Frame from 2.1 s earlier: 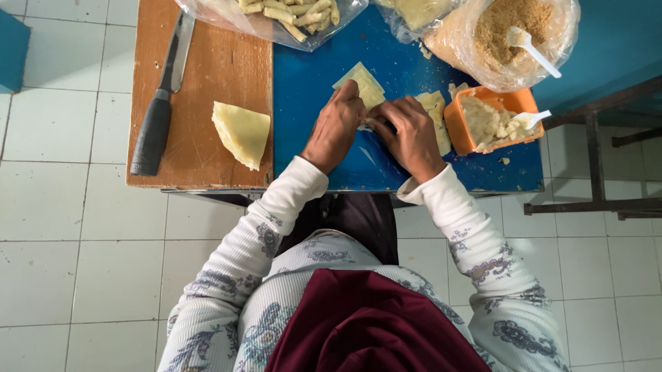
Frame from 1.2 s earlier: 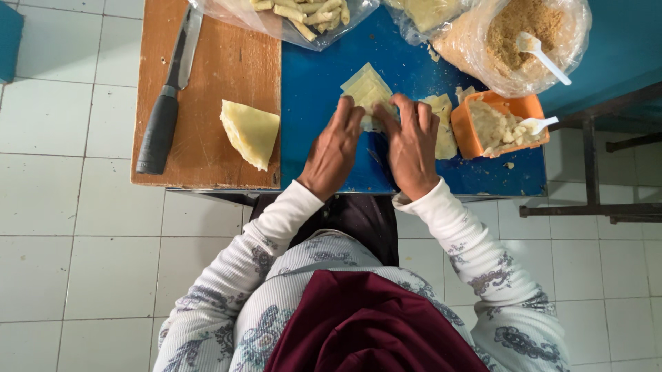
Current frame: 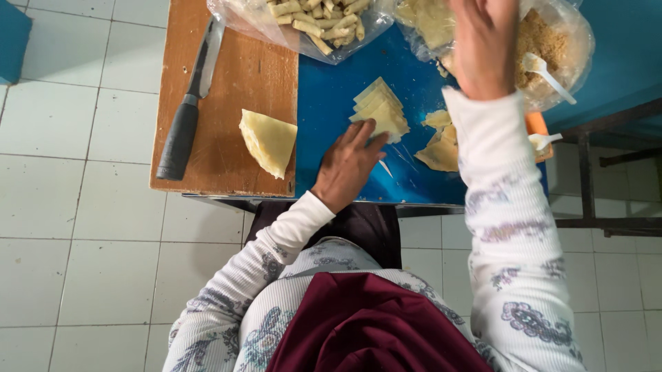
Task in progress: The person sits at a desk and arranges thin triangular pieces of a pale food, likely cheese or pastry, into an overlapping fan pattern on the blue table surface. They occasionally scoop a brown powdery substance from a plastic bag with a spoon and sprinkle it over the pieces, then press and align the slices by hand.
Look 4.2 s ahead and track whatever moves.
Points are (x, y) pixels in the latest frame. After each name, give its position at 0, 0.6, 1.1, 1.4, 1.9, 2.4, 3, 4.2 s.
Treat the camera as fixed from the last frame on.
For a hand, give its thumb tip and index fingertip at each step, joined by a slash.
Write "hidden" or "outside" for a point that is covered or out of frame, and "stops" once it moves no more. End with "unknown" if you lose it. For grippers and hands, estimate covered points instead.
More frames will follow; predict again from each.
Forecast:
white plastic spoon: (547, 76) (538, 71) (531, 73) (519, 81) (524, 81) (527, 84) (414, 151) (531, 68)
fanned stack of thin triangular pastry sheets: (380, 111) (388, 113) (410, 108) (418, 146) (389, 160) (392, 150) stops
left hand: (380, 157)/(383, 136) (353, 92)/(351, 83) (382, 85)/(384, 68) (390, 113)/(380, 105) (352, 134)/(344, 131) (345, 165)/(339, 132) (346, 169)/(340, 151) (351, 166)/(351, 165)
right hand: outside (547, 89)/(555, 80) (546, 95)/(548, 91) (535, 96)/(535, 86) (541, 100)/(543, 91) (544, 107)/(546, 96) (440, 164)/(437, 157) (567, 74)/(552, 60)

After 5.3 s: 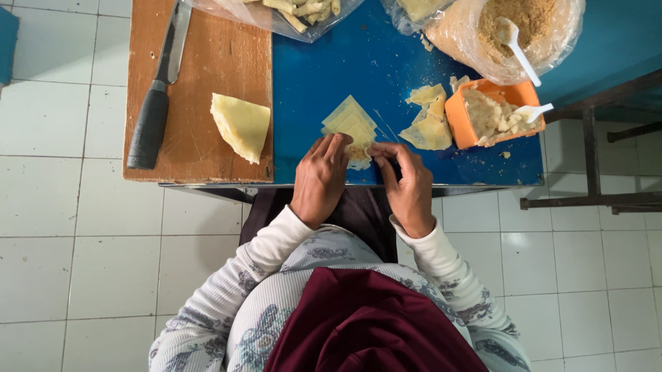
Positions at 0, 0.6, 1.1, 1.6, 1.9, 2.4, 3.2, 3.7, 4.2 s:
left hand: (346, 153)/(348, 140) (353, 166)/(351, 150) (346, 143)/(347, 143) (344, 148)/(352, 143) (347, 157)/(349, 144) (355, 143)/(351, 140) (352, 140)/(348, 140) (356, 146)/(350, 142) (355, 148)/(353, 138)
right hand: (379, 158)/(378, 145) (372, 148)/(374, 146) (365, 154)/(364, 145) (363, 154)/(364, 144) (357, 158)/(365, 145) (364, 147)/(366, 141) (358, 153)/(362, 143) (360, 146)/(364, 139) (359, 146)/(365, 138)

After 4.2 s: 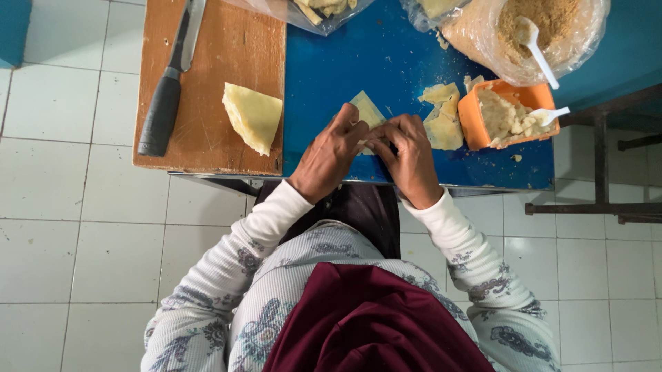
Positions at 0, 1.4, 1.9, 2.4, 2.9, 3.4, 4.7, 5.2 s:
white plastic spoon: (537, 53) (537, 53) (532, 51) (528, 50) (523, 49) (528, 54) (385, 141) (529, 32)
small pale pastry roll: (364, 142) (368, 113) hidden hidden hidden hidden hidden hidden
left hand: (364, 145)/(362, 134) (363, 171)/(370, 142) (364, 172)/(374, 146) (357, 172)/(369, 147) (356, 173)/(367, 148) (347, 156)/(346, 143) (344, 137)/(341, 131) (346, 134)/(345, 128)
right hand: (368, 142)/(374, 135) (368, 117)/(368, 86) outside (538, 80)/(547, 67) (538, 71)/(536, 59) (547, 79)/(544, 67) (425, 158)/(413, 147) (555, 54)/(547, 42)

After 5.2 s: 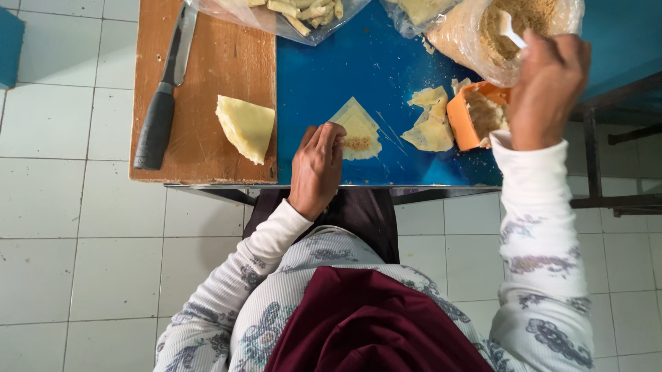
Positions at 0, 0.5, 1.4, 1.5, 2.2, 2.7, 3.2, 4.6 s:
white plastic spoon: (512, 34) (510, 48) stops
small pale pastry roll: (357, 143) (355, 143) (356, 147) (358, 145) (354, 145) (354, 142) (350, 140) (352, 116)
left hand: (340, 140)/(339, 134) (335, 139)/(334, 133) (359, 170)/(354, 137) (358, 167)/(354, 140) (350, 155)/(350, 142) (345, 138)/(349, 133) (345, 138)/(343, 129) (348, 158)/(350, 130)
right hand: (539, 55)/(530, 43) (381, 150)/(386, 139) (371, 154)/(366, 142) (372, 148)/(369, 141) (362, 148)/(362, 138) (360, 142)/(363, 135) (356, 142)/(359, 133) (379, 120)/(354, 92)

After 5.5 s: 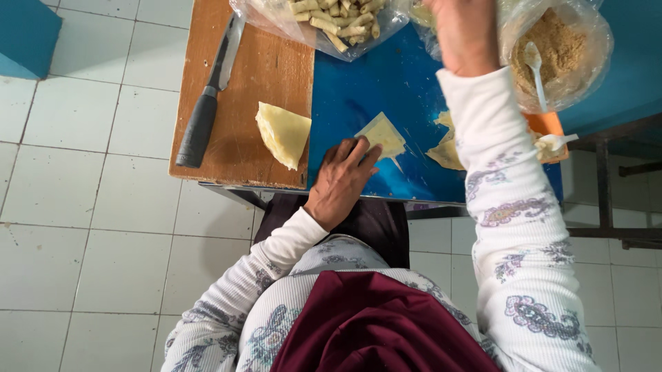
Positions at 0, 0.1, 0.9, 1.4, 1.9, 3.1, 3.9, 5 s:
white plastic spoon: (537, 75) (536, 75) (534, 73) (531, 81) (536, 81) (399, 143) (386, 148) (539, 81)
left hand: (375, 172)/(379, 144) (375, 173)/(380, 145) (368, 174)/(376, 148) (367, 174)/(375, 149) (365, 171)/(374, 149) (354, 147)/(348, 143) (358, 137)/(354, 138) (367, 151)/(364, 140)

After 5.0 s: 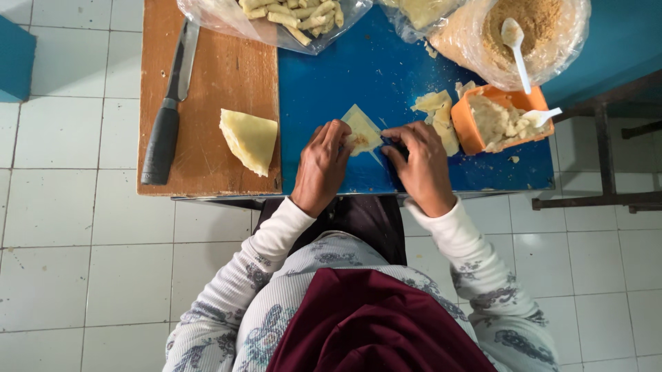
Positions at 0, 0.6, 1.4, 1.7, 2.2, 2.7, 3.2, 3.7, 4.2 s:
small pale pastry roll: (361, 138) (358, 140) (360, 135) (359, 138) (359, 131) (357, 126) (360, 112) (358, 111) outside
left hand: (350, 145)/(345, 134) (357, 158)/(353, 131) (347, 130)/(352, 128) (354, 139)/(352, 132) (354, 128)/(349, 128) (346, 151)/(349, 133) (364, 169)/(360, 139) (364, 170)/(361, 140) (364, 161)/(359, 138)
right hand: (386, 148)/(388, 134) (377, 147)/(371, 134) (370, 133)/(363, 127) (364, 138)/(366, 130) (363, 133)/(364, 125) (373, 140)/(363, 121) (382, 115)/(359, 85) (362, 116)/(360, 97) (397, 11)/(378, 9)

